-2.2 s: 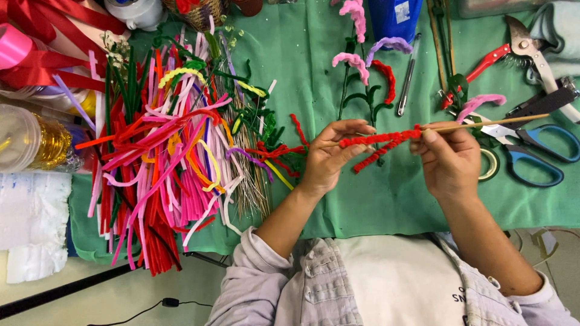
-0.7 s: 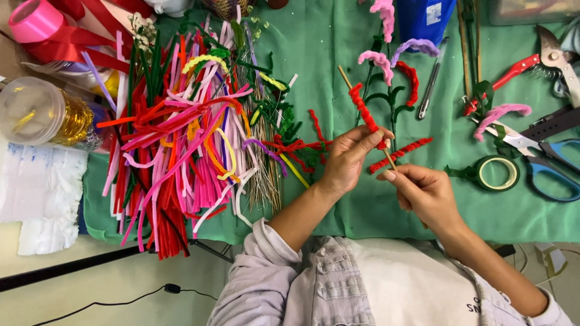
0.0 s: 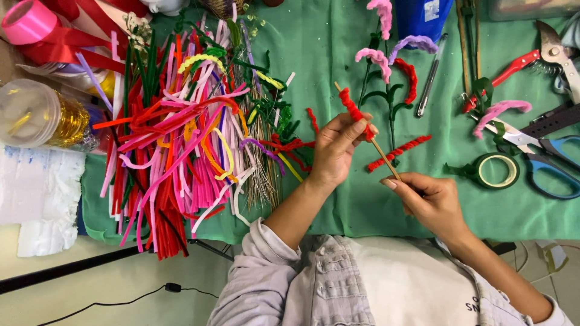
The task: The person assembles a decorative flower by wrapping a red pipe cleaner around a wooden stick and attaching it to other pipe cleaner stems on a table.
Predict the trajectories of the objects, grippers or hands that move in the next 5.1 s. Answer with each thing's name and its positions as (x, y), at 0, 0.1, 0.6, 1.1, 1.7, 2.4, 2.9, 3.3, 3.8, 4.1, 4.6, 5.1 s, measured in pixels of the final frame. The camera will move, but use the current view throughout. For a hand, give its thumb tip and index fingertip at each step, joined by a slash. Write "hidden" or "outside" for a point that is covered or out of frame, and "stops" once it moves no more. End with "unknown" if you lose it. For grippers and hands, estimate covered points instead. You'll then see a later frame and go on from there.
wooden stick: (381, 152) (380, 152) (405, 157) (455, 115) stops
coiled red pipe cleaner: (357, 115) (355, 115) (302, 96) (401, 137) (441, 121) (421, 138) (417, 139) (410, 145) (421, 130) (421, 132) (422, 133) (421, 136)
coiled red pipe cleaner: (399, 151) (399, 151) (399, 151) (399, 151) (399, 151) (403, 154) (415, 162) (417, 154) (431, 141) stops
left hand: (362, 123)/(366, 114) (359, 123)/(363, 116) (311, 101)/(317, 98) (389, 148)/(401, 148) (396, 162)/(386, 142) (396, 164)/(402, 145) (387, 146)/(401, 142) (388, 144)/(405, 144) (400, 169)/(404, 139) (398, 163)/(401, 142) (398, 159)/(399, 149) (391, 151)/(387, 148)
right hand: (393, 184)/(389, 182) (393, 184)/(390, 181) (431, 202)/(422, 195) (453, 148)/(465, 123) (466, 133)/(474, 123) (444, 145)/(454, 137) (437, 153)/(440, 121) (442, 144)/(443, 133) (459, 136)/(466, 129) (458, 138)/(464, 130) (459, 141)/(468, 133) (460, 145)/(469, 139)

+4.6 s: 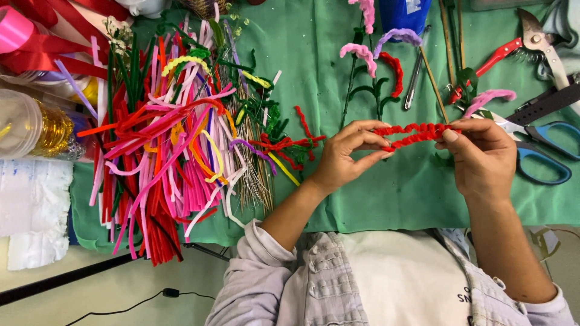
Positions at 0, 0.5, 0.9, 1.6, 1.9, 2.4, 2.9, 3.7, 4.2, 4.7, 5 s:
coiled red pipe cleaner: (411, 128) (410, 132) (411, 130) (415, 133) (414, 135) (409, 129) (407, 126) (408, 118) (394, 115) (390, 118) (387, 124)
coiled red pipe cleaner: (416, 139) (414, 139) (415, 139) (418, 144) (416, 145) (410, 134) (409, 130) (410, 125) (395, 129) (392, 128) (389, 132)
left hand: (388, 155)/(388, 145) (381, 147)/(377, 145) (381, 149)/(378, 144) (383, 152)/(378, 148) (377, 151)/(371, 147) (366, 140)/(358, 141) (353, 136)/(344, 138) (350, 137)/(348, 136) (354, 137)/(347, 100) (346, 132)/(346, 118) (343, 136)/(340, 123)
right hand: (448, 134)/(456, 126) (449, 138)/(457, 132) (451, 139)/(461, 133) (455, 144)/(468, 139) (455, 144)/(465, 140) (451, 130)/(459, 125) (458, 124)/(466, 121) (465, 124)/(473, 120) (455, 122)/(467, 121) (449, 111)/(461, 107) (441, 125)/(446, 111)

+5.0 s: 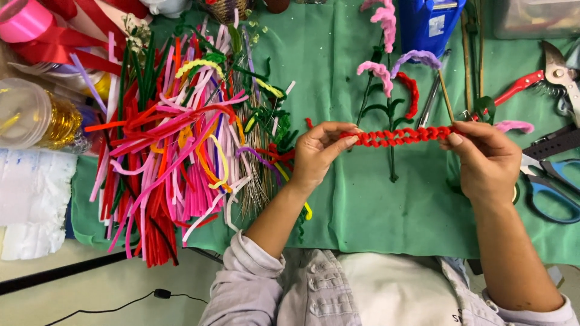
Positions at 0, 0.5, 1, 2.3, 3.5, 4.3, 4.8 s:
coiled red pipe cleaner: (399, 133) (396, 101) (396, 85) (398, 95) (388, 89) (393, 127) (477, 89)
coiled red pipe cleaner: (400, 141) (396, 109) (397, 96) (398, 102) (386, 96) (381, 117) (365, 108)
left hand: (354, 141)/(352, 128) (354, 108)/(352, 93) (352, 101)/(353, 89) (338, 100)/(342, 96) (375, 115)/(378, 95) (392, 136)/(388, 127) (363, 116)/(362, 108)
right hand: (452, 138)/(458, 125) (453, 116)/(458, 104) (447, 90)/(452, 78) (456, 98)/(459, 95) (443, 110)/(448, 106) (394, 144)/(399, 122) (468, 106)/(478, 97)

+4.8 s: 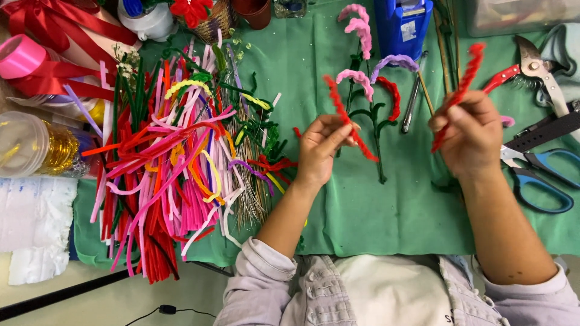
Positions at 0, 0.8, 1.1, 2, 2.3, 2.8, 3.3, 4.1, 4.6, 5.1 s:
coiled red pipe cleaner: (459, 95) (381, 138) (381, 139) (379, 138) (379, 138) (382, 144) (374, 138) (382, 142) (380, 142) (375, 153)
coiled red pipe cleaner: (349, 121) (372, 141) (372, 140) (368, 136) (368, 137) (370, 140) (365, 133) (370, 141) (370, 142) (373, 144)
left hand: (347, 129)/(346, 121) (376, 148)/(373, 139) (377, 148)/(374, 137) (372, 139)/(370, 137) (372, 140)/(372, 137) (374, 142)/(375, 143) (366, 140)/(367, 137) (375, 146)/(372, 140) stops
right hand: (451, 113)/(460, 103) (385, 148)/(392, 134) (385, 148)/(392, 129) (383, 150)/(387, 131) (385, 146)/(389, 127) (387, 147)/(389, 134) (404, 130)/(396, 119) (382, 151)/(385, 147) (381, 148)/(382, 140) (387, 149)/(384, 151)

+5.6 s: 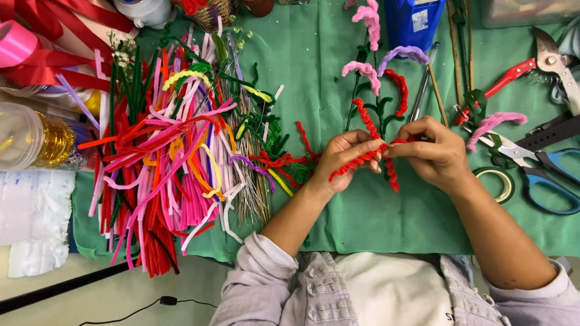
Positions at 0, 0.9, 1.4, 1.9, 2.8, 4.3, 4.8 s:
coiled red pipe cleaner: (379, 150) (373, 140) (374, 137) (382, 138) (395, 148) (390, 141) (390, 144)
left hand: (377, 141)/(376, 144) (380, 141)/(380, 134) (382, 144)/(378, 133) (382, 144)/(383, 141) (392, 156)/(391, 157) (381, 141)/(381, 137) (378, 139)/(377, 145)
right hand: (395, 142)/(389, 153) (396, 139)/(387, 148) (392, 135)/(390, 134) (392, 138)/(390, 132) (395, 140)/(402, 137) (387, 153)/(387, 137) (389, 155)/(391, 138)

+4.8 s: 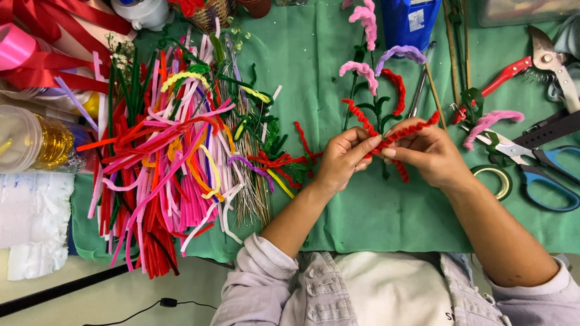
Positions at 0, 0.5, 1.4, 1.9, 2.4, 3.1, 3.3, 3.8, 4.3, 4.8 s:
coiled red pipe cleaner: (388, 141) (393, 135) (389, 139) (390, 139) (391, 138) (386, 143) (387, 143) (386, 142) (381, 152) (382, 153)
left hand: (376, 137)/(375, 143) (376, 134)/(375, 137) (374, 134)/(376, 135) (373, 137)/(376, 136) (384, 147)/(383, 140) (380, 146)/(377, 146) (380, 147)/(376, 147) (379, 143)/(378, 144) (381, 143)/(381, 144) (385, 151)/(380, 146)
right hand: (387, 152)/(389, 135) (389, 135)/(391, 128) (391, 136)/(391, 132) (391, 137)/(390, 133) (391, 137)/(393, 129) (385, 151)/(388, 140) (380, 156)/(383, 138) (388, 149)/(389, 137) (389, 148)/(389, 152) (396, 146)/(389, 157)

